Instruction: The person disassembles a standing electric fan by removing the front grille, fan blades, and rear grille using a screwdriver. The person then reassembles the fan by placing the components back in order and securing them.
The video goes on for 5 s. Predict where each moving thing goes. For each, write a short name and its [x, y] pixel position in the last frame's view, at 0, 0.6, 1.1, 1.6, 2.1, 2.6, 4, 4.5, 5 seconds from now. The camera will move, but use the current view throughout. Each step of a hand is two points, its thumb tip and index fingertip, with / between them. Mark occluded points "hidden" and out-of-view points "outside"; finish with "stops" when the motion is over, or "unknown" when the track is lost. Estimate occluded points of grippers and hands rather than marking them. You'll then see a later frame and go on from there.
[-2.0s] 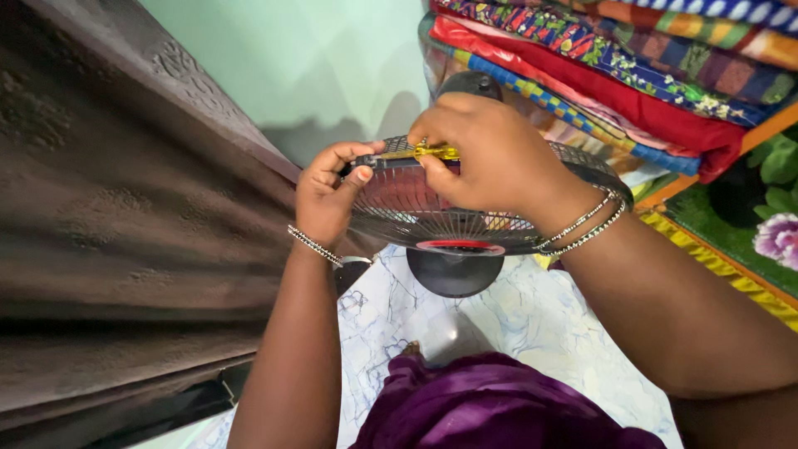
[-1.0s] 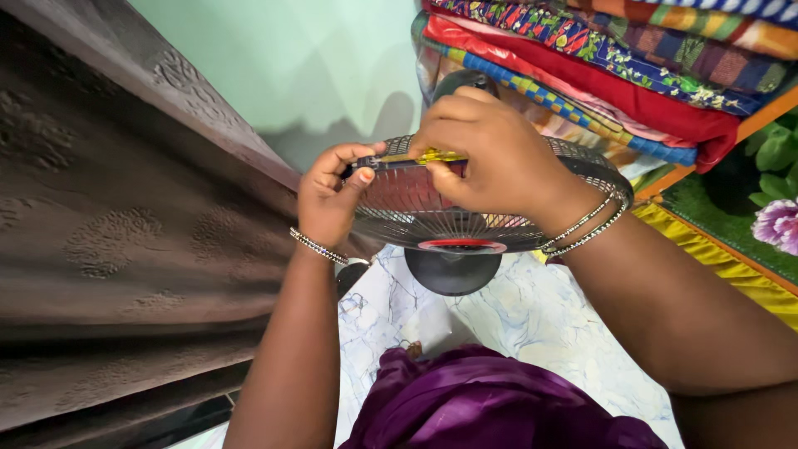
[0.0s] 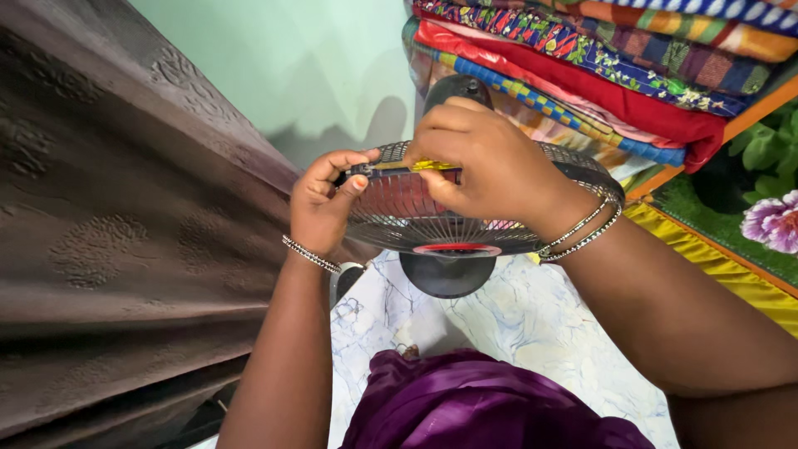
yellow-handled screwdriver: [421, 165] [412, 161] [422, 170] [431, 178] [424, 196] [429, 197] [451, 194] [440, 203] [466, 204]
black standing fan with wire grille: [456, 203] [443, 204] [431, 205] [428, 210] [435, 213] [431, 211] [434, 208] [432, 208] [440, 211]
left hand: [365, 177]/[365, 161] [376, 178]/[378, 158] [376, 181]/[379, 162] [385, 191]/[390, 170] [402, 206]/[396, 164] [405, 209]/[398, 169] [405, 206]/[398, 189] [409, 207]/[400, 195] [415, 210]/[408, 192]
right hand: [428, 178]/[418, 163] [437, 182]/[408, 167] [414, 185]/[408, 171] [434, 197]/[421, 167] [447, 216]/[412, 201] [450, 220]/[409, 203] [469, 200]/[445, 195] [450, 219]/[454, 209] [465, 228]/[456, 204]

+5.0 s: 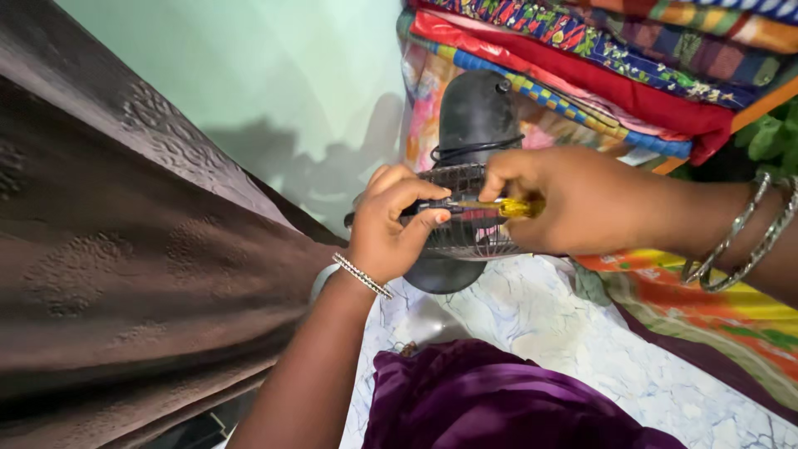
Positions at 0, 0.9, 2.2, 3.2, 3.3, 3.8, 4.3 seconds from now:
yellow-handled screwdriver: [505, 207] [493, 201] [490, 202] [498, 208] [489, 212] [495, 209] [497, 205]
left hand: [449, 214]/[440, 194] [446, 215]/[441, 174] [450, 215]/[455, 190] [444, 228]/[434, 213] [440, 225]/[430, 209] [443, 213]/[437, 193] [457, 213]/[448, 208]
right hand: [505, 234]/[493, 207] [500, 225]/[483, 198] [515, 214]/[477, 204] [492, 226]/[482, 215] [487, 228]/[478, 215] [509, 209]/[494, 203] [509, 210]/[506, 210]

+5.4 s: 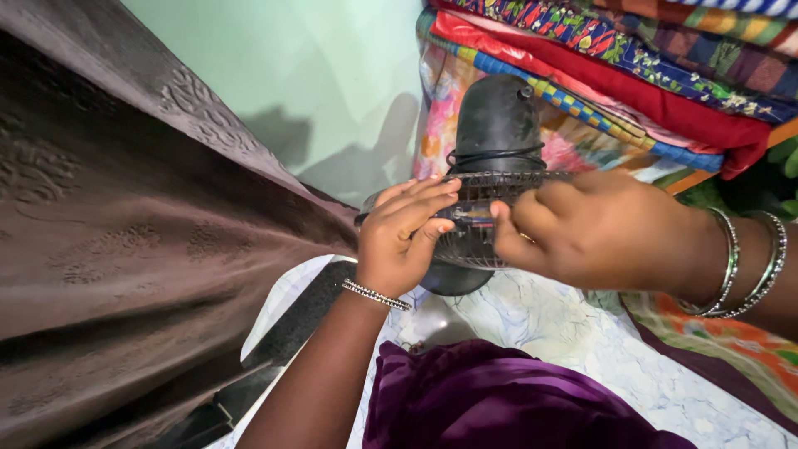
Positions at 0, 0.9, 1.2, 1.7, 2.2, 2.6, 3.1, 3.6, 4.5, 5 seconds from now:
yellow-handled screwdriver: [490, 220] [511, 214] [520, 214] [513, 210] [524, 212] [519, 196] [529, 201] [519, 204] [536, 205] [506, 217]
black standing fan with wire grille: [486, 224] [491, 223] [492, 224] [496, 223] [500, 220] [497, 212] stops
left hand: [454, 218]/[453, 199] [465, 218]/[471, 195] [466, 224]/[456, 210] [471, 215]/[472, 199] [472, 208]/[470, 202] [472, 207]/[471, 183] [479, 205]/[475, 198] [479, 205]/[475, 197] [484, 206]/[478, 197] [467, 260]/[461, 166]
right hand: [529, 214]/[516, 211] [506, 229]/[494, 224] [520, 237]/[509, 225] [525, 211]/[516, 206] [526, 222]/[536, 237] [573, 209]/[556, 182] [551, 220]/[551, 209] [557, 235]/[535, 214] [544, 220]/[548, 205] [528, 238]/[541, 228]

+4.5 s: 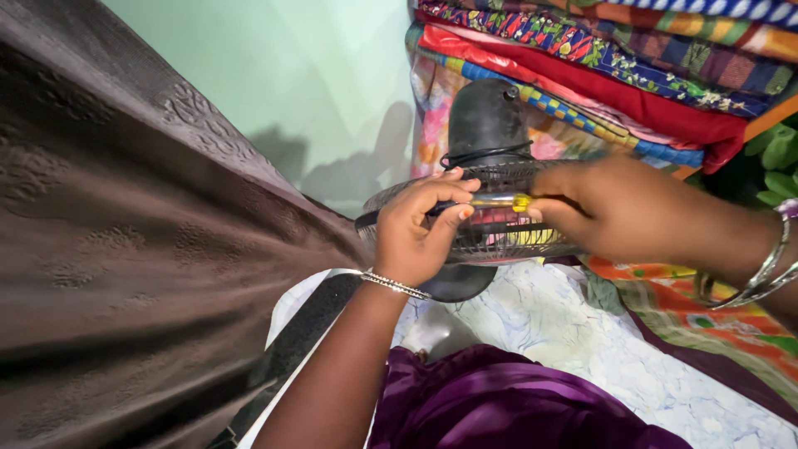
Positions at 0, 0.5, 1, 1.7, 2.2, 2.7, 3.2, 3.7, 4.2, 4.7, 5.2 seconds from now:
yellow-handled screwdriver: [520, 202] [491, 215] [522, 195] [522, 200] [518, 199] [504, 190] [489, 200] [503, 194] [505, 195] [490, 199] [487, 209]
black standing fan with wire grille: [489, 215] [484, 214] [498, 212] [517, 211] [514, 212] [500, 214] [496, 216] [491, 217] [494, 216] [496, 221] [500, 222]
left hand: [469, 206]/[463, 198] [458, 261]/[445, 169] [464, 252]/[453, 169] [475, 248]/[461, 166] [475, 248]/[461, 165] [471, 245]/[458, 163] [468, 246]/[458, 164] [472, 247]/[461, 164] [474, 250]/[453, 159] [474, 256]/[462, 167] [478, 257]/[468, 170]
right hand: [528, 217]/[532, 202] [514, 235]/[526, 224] [544, 217]/[546, 202] [531, 217]/[534, 197] [530, 219]/[531, 194] [509, 197]/[520, 180] [522, 233]/[517, 228] [510, 216]/[515, 186] [515, 208]/[525, 187] [522, 220]/[526, 201] [530, 241]/[492, 223]

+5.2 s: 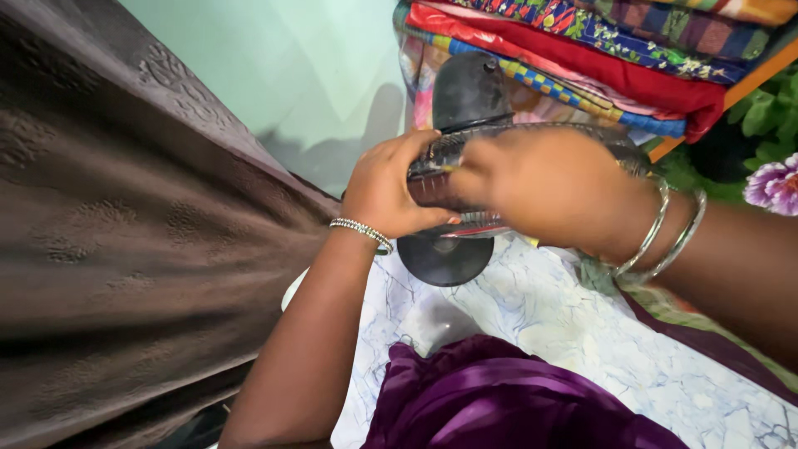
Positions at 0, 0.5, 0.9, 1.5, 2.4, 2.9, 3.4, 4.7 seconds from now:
yellow-handled screwdriver: [451, 168] [486, 167] [458, 170] [466, 172] [469, 170] [457, 168] [459, 166] [627, 208]
black standing fan with wire grille: [470, 185] [472, 186] [469, 187] [469, 188] [471, 185] [475, 184] [477, 182] [492, 181]
left hand: [452, 220]/[435, 134] [454, 222]/[437, 136] [454, 221]/[436, 135] [454, 222]/[437, 136] [455, 220]/[439, 133] [458, 220]/[440, 133] [457, 220]/[439, 134] [456, 232]/[417, 146]
right hand: [495, 197]/[457, 182] [492, 182]/[475, 167] [488, 192]/[482, 163] [497, 184]/[485, 164] [486, 186]/[481, 171] [493, 192]/[488, 177] [492, 196]/[470, 178] [600, 218]/[617, 179]

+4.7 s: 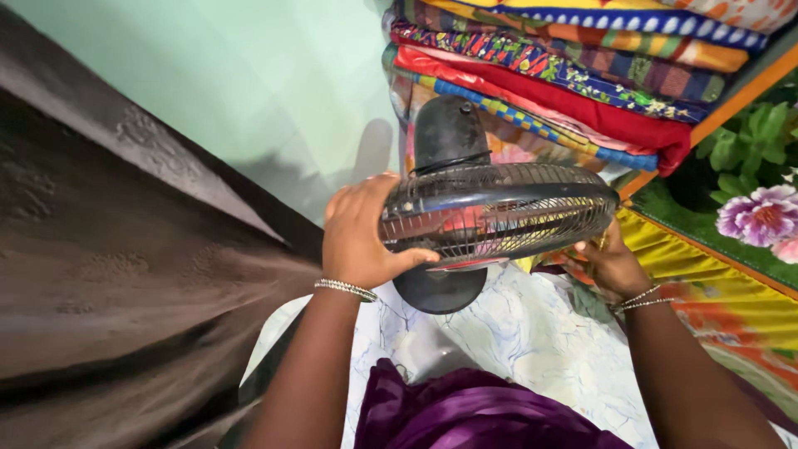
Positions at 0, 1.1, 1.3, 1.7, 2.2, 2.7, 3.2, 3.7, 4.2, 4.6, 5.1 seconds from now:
yellow-handled screwdriver: [603, 237] [615, 244] [618, 243] [614, 238] [613, 234] [656, 205] [585, 185] [583, 219] [684, 179] [629, 196] [622, 201]
black standing fan with wire grille: [471, 212] [463, 227] [464, 227] [466, 220] [464, 220] [466, 216] [461, 213] [457, 206] [470, 198] [463, 201] [465, 203]
left hand: [434, 262]/[395, 181] [372, 283]/[329, 242] [371, 283]/[327, 242] [375, 282]/[331, 244] [376, 279]/[330, 247] [388, 275]/[331, 237] [396, 276]/[353, 250] [391, 271]/[364, 240] [393, 269]/[350, 242] [390, 270]/[345, 237] [390, 270]/[353, 241]
right hand: [578, 247]/[592, 209] [588, 255]/[595, 218] [594, 252]/[602, 218] [585, 253]/[599, 218] [582, 245]/[597, 210] [611, 233]/[622, 181] [561, 234]/[572, 173] [582, 221]/[568, 203] [643, 180]/[658, 137] [600, 210]/[622, 161] [595, 214]/[622, 159]

